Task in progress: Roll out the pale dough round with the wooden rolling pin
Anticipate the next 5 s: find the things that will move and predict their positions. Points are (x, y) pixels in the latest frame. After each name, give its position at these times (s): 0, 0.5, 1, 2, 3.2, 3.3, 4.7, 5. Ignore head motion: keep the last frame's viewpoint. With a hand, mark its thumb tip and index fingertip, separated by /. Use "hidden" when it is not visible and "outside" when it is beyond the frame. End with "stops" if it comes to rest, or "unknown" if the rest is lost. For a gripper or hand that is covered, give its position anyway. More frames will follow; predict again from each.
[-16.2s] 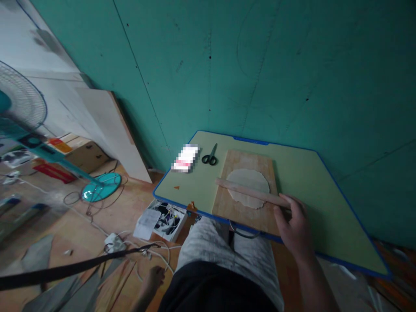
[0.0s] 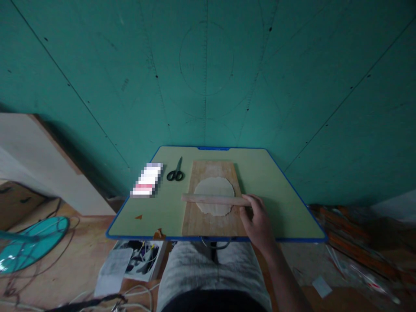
wooden rolling pin: (216, 200) (216, 200) (217, 201) (217, 186) (212, 209) (213, 206) (214, 182) (214, 181)
right hand: (244, 206)/(242, 197) (244, 207)/(242, 197) (245, 203)/(244, 190) (228, 166)/(226, 167) (221, 219)/(222, 200) (221, 214)/(221, 196) (225, 161)/(224, 165) (225, 164)/(225, 169)

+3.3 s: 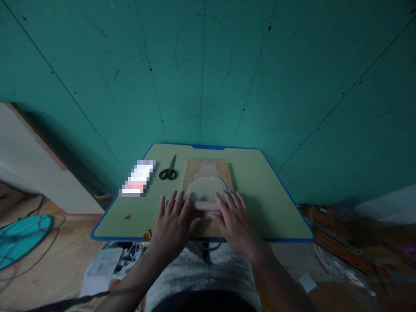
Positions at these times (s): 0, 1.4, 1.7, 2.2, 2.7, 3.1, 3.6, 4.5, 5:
wooden rolling pin: (205, 205) (208, 181) (208, 180) (207, 185) (208, 189) (208, 192) (207, 191) (208, 180) (207, 180)
left hand: (196, 217)/(191, 197) (195, 164)/(194, 167) (195, 167)/(191, 171) (195, 175)/(190, 178) (193, 181)/(188, 180) (188, 191)/(190, 188) (185, 186)/(185, 187) (188, 164)/(185, 168) (188, 166)/(183, 171)
right hand: (213, 213)/(214, 195) (220, 161)/(219, 164) (219, 163)/(219, 168) (221, 171)/(221, 176) (223, 181)/(223, 185) (222, 187)/(226, 188) (226, 182)/(228, 186) unknown

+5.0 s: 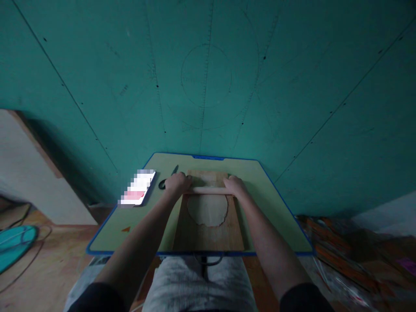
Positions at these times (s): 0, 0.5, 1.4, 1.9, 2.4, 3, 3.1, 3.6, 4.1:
wooden rolling pin: (207, 191) (208, 197) (209, 209) (209, 204) (207, 194) (206, 189) (206, 191) (207, 195) (201, 205)

